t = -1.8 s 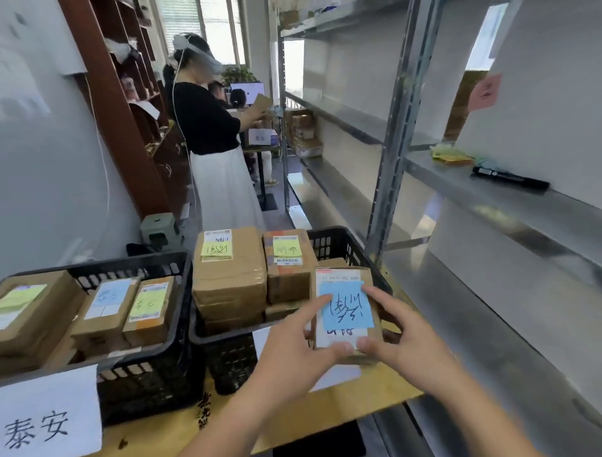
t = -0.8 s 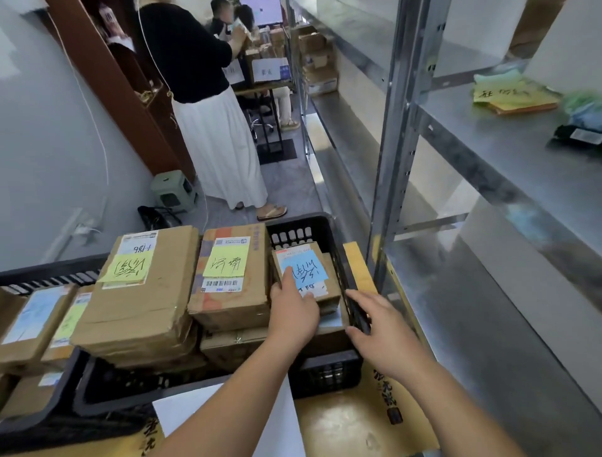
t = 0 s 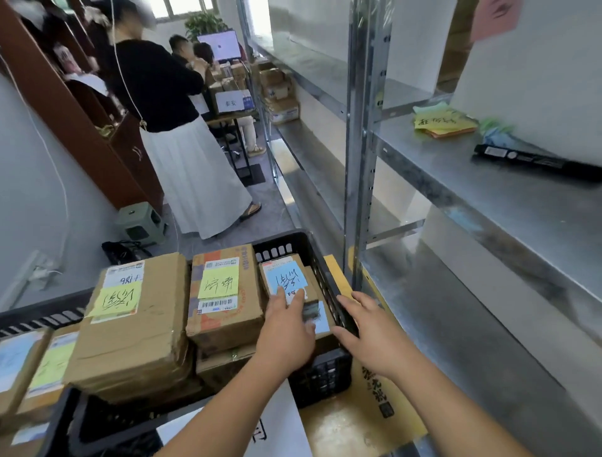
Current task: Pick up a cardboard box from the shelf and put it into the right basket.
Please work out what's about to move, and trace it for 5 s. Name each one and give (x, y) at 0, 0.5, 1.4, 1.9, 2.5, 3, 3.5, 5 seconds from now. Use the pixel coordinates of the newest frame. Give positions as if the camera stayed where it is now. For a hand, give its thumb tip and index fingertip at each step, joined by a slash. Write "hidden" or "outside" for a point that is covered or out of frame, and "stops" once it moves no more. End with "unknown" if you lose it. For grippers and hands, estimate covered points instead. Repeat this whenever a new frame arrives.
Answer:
small cardboard box with blue note on white label: (288, 283) (294, 297) stops
left hand: (310, 319)/(297, 284) (334, 392)/(339, 330) unknown
right hand: (334, 324)/(339, 289) (376, 427)/(398, 369) unknown

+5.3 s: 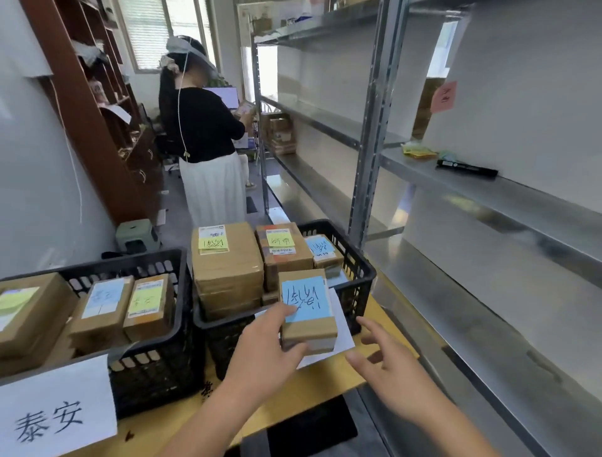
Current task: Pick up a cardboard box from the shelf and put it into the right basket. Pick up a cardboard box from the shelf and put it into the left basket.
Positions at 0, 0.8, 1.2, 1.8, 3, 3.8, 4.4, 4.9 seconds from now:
small cardboard box with blue note and red-printed tape: (307, 309) (328, 235) (317, 231) stops
left hand: (305, 341)/(296, 306) (341, 242)/(328, 227) (329, 235)/(319, 227) (344, 257)/(330, 235) outside outside outside outside
right hand: (346, 348)/(357, 310) (355, 285)/(349, 269) (355, 278)/(350, 267) (360, 277)/(356, 261) outside outside outside outside

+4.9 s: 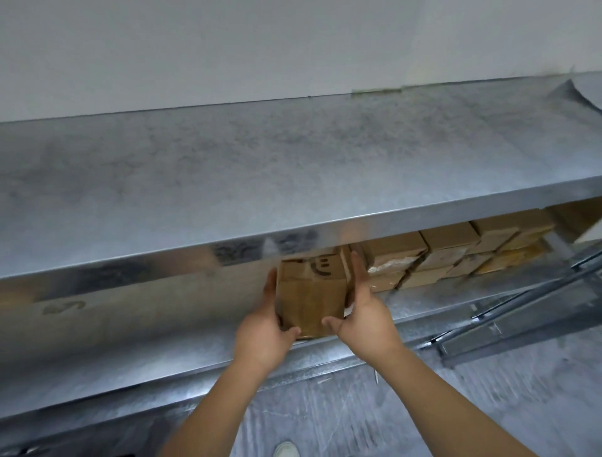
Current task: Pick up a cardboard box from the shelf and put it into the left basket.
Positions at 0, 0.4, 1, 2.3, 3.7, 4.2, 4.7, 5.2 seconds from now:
cardboard box with smiley print and yellow note: (311, 292) (323, 321) (268, 399) hidden hidden hidden hidden hidden
left hand: (300, 330)/(271, 266) (317, 331)/(295, 305) outside/(232, 411) unknown
right hand: (323, 322)/(355, 254) (336, 340)/(355, 296) outside/(301, 342) unknown

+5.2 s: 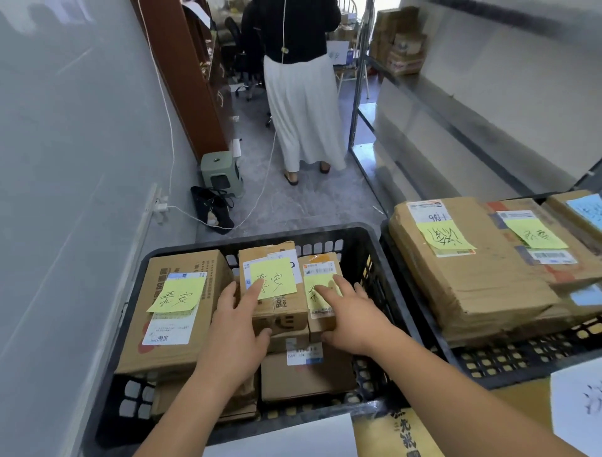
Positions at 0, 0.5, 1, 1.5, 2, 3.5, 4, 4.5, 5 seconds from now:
narrow cardboard box with yellow note and orange tape: (323, 287) (330, 298) stops
left hand: (270, 324)/(256, 272) (323, 347)/(312, 284) outside outside unknown
right hand: (324, 335)/(317, 283) (356, 357)/(354, 300) outside unknown

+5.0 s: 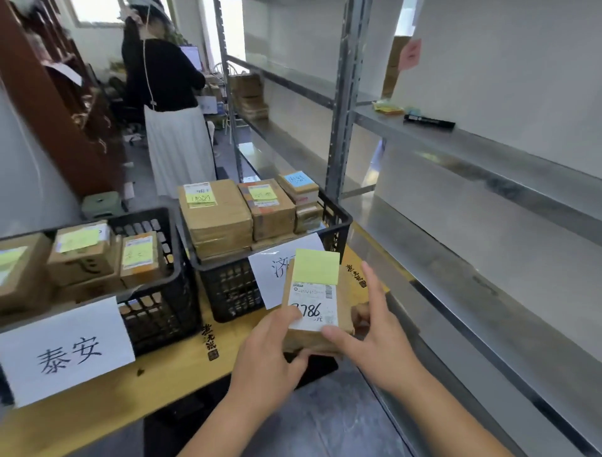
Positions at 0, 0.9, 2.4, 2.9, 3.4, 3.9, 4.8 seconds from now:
cardboard box with smiley print and yellow note: (83, 253) (83, 253) (73, 243) (127, 228) (135, 235) (126, 232) (135, 240)
cardboard box with yellow note and 1786 label: (315, 303) (227, 231) outside (31, 232) (76, 242) (70, 238) (75, 248)
left hand: (309, 352)/(302, 314) (238, 263)/(224, 230) outside (36, 253)/(18, 231) (76, 259)/(64, 239) (76, 255)/(56, 224) (250, 292)/(244, 242)
right hand: (322, 332)/(366, 259) (240, 254)/(236, 231) (58, 269)/(52, 225) (116, 245)/(114, 218) (129, 254)/(123, 227) (119, 256)/(115, 225) (277, 287)/(286, 246)

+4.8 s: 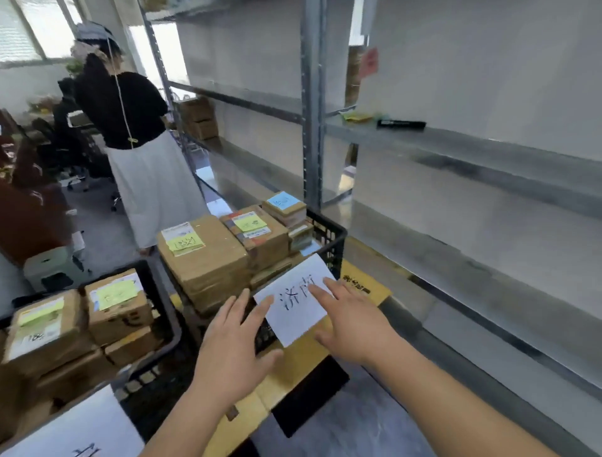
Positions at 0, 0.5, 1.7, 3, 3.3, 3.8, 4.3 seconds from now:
cardboard box with blue note and orange tape: hidden outside outside outside outside outside (281, 412)
left hand: (287, 343)/(267, 287) (496, 361)/(494, 302) outside outside outside outside/(406, 363) (293, 437)/(268, 381)
right hand: (311, 328)/(310, 279) (515, 367)/(524, 318) outside outside outside outside/(448, 337) (302, 439)/(285, 362)

